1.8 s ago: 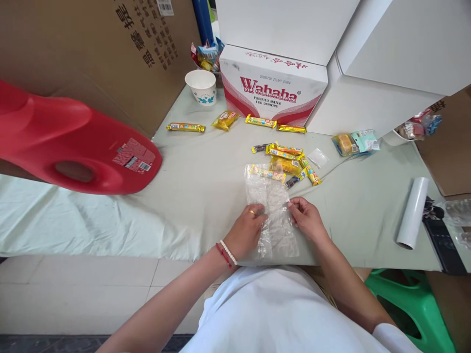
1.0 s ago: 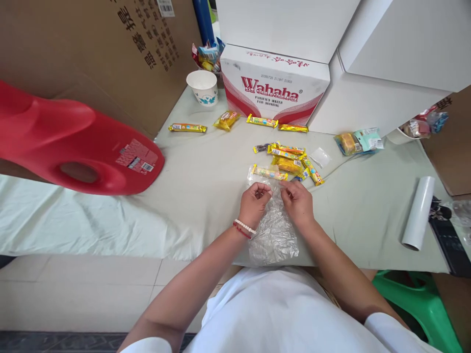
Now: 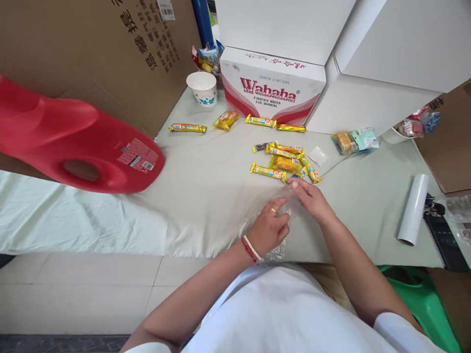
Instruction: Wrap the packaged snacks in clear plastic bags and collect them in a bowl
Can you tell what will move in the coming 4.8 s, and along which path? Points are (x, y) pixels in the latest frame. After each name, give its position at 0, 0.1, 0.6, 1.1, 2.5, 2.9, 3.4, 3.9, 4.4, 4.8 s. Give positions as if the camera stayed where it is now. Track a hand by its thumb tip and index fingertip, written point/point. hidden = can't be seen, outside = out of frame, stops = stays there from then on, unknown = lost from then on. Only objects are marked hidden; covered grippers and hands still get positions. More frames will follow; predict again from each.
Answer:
clear plastic bag: (281, 218) (281, 224) (279, 203) (274, 207) (287, 203) (294, 213) (276, 208) (273, 206) stops
left hand: (285, 223)/(288, 227) (288, 228)/(292, 231) (241, 198)/(251, 194) (275, 195)/(262, 191) (288, 203)/(278, 205) (284, 214)/(282, 190) (247, 185)/(251, 196) (252, 209)/(260, 196) (241, 203)/(246, 202) (237, 222)/(249, 197)
right hand: (290, 185)/(285, 184) (284, 195)/(282, 190) (306, 199)/(305, 201) (300, 211)/(297, 214) (294, 194)/(294, 194) (294, 195)/(295, 196) (301, 199)/(301, 203) (301, 200)/(299, 202) (318, 192)/(315, 190) (260, 237)/(254, 234)

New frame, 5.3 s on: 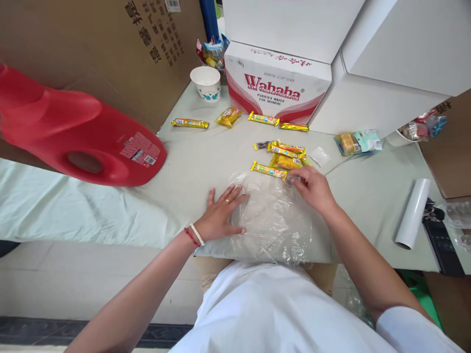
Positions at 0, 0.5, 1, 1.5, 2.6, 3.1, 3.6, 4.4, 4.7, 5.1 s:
clear plastic bag: (274, 218) (274, 218) (274, 218) (254, 220) (244, 207) (232, 207) (231, 209) (251, 219) (256, 216) (271, 209)
yellow packaged cake: (286, 163) (299, 157) (266, 218) (260, 215) (260, 215) (264, 212) (263, 213) (257, 216) (257, 214) (257, 210)
left hand: (245, 229)/(249, 196) (237, 245)/(245, 201) (232, 247)/(237, 203) (206, 249)/(227, 221) unknown
right hand: (291, 183)/(285, 177) (308, 168)/(307, 165) (281, 223)/(277, 224) (279, 249)/(271, 240) (274, 196)/(273, 195) (256, 183)/(252, 180) (254, 193)/(255, 196) (268, 225)/(260, 228) (278, 229)/(263, 226) (281, 221)/(270, 216)

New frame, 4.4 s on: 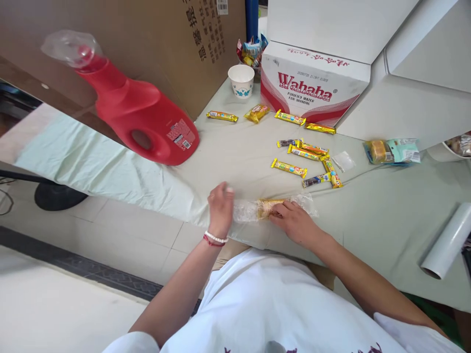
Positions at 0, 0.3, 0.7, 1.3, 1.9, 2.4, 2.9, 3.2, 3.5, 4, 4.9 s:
clear plastic bag: (265, 208) (270, 206) (285, 202) (275, 200) (276, 203) (301, 213) (340, 162) (356, 141) stops
clear plastic bag: (343, 161) (343, 161) (343, 161) (343, 161) (343, 161) (343, 161) (343, 161) (343, 161) (344, 165) (300, 208) (293, 208)
yellow packaged cake: (271, 208) (271, 206) (271, 202) (270, 199) (273, 203) (300, 213) (339, 163) (356, 142) stops
right hand: (279, 219)/(271, 220) (288, 224)/(275, 219) (293, 217)/(283, 210) (286, 199)/(284, 200) (283, 202)/(276, 200) (308, 213)/(301, 205) unknown

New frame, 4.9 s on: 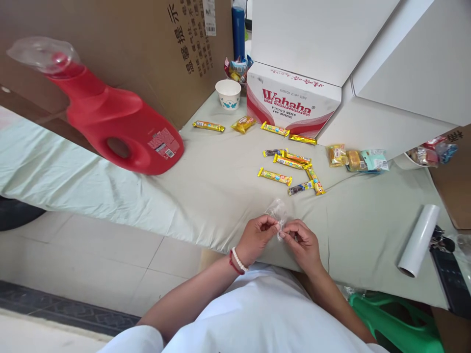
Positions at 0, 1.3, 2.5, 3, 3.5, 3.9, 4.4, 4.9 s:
clear plastic bag: (279, 216) (252, 200) (256, 203) (267, 216) (266, 216) (268, 217) (272, 218) (267, 220)
left hand: (284, 223)/(278, 228) (262, 218)/(257, 225) (248, 228)/(247, 215) (254, 206)/(262, 208) (240, 202)/(253, 199) (264, 213)/(244, 187) (260, 189)/(261, 198) (254, 190)/(266, 193)
right hand: (282, 232)/(283, 234) (287, 226)/(284, 225) (269, 212)/(271, 211) (284, 213)/(283, 218) (281, 210)/(282, 215) (282, 216)/(281, 221) (291, 219)/(290, 227) (278, 201)/(281, 204)

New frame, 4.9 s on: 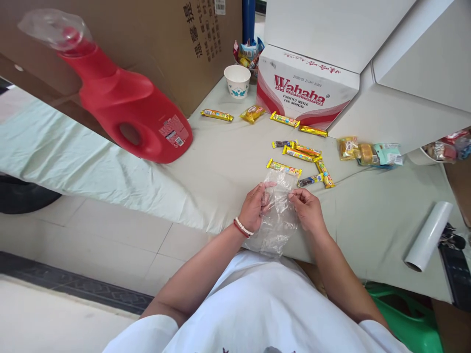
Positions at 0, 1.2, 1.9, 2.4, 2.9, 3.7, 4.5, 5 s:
clear plastic bag: (277, 211) (269, 200) (277, 207) (278, 204) (280, 206) (274, 207) (269, 207) (269, 207)
yellow packaged cake: (252, 114) (252, 114) (252, 114) (252, 114) (252, 114) (252, 114) (249, 121) (277, 199)
left hand: (265, 181)/(276, 185) (238, 171)/(233, 168) (244, 222)/(255, 190) (241, 200)/(251, 190) (265, 198)/(271, 194) (260, 202)/(260, 184) (258, 202)/(260, 183) (256, 199)/(258, 180)
right hand: (288, 193)/(290, 196) (309, 186)/(315, 188) (314, 186)/(318, 189) (256, 223)/(249, 213) unknown

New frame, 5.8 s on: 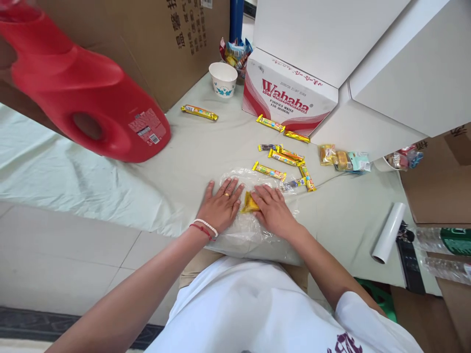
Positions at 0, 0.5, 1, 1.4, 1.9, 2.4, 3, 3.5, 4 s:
yellow packaged cake: (252, 203) (250, 201) (251, 203) (251, 203) (251, 203) (251, 203) (255, 205) (246, 212) (247, 212)
yellow snack stick: (269, 172) (269, 172) (268, 171) (291, 165) (255, 201) (253, 196) (263, 195) (252, 203) (252, 206)
right hand: (256, 211)/(252, 191) (245, 217)/(246, 194) (271, 175)/(270, 167) (285, 172)/(286, 163) (262, 207)/(258, 197) (258, 210)/(253, 192) (263, 212)/(259, 190) (261, 209)/(253, 198) (256, 218)/(252, 204)

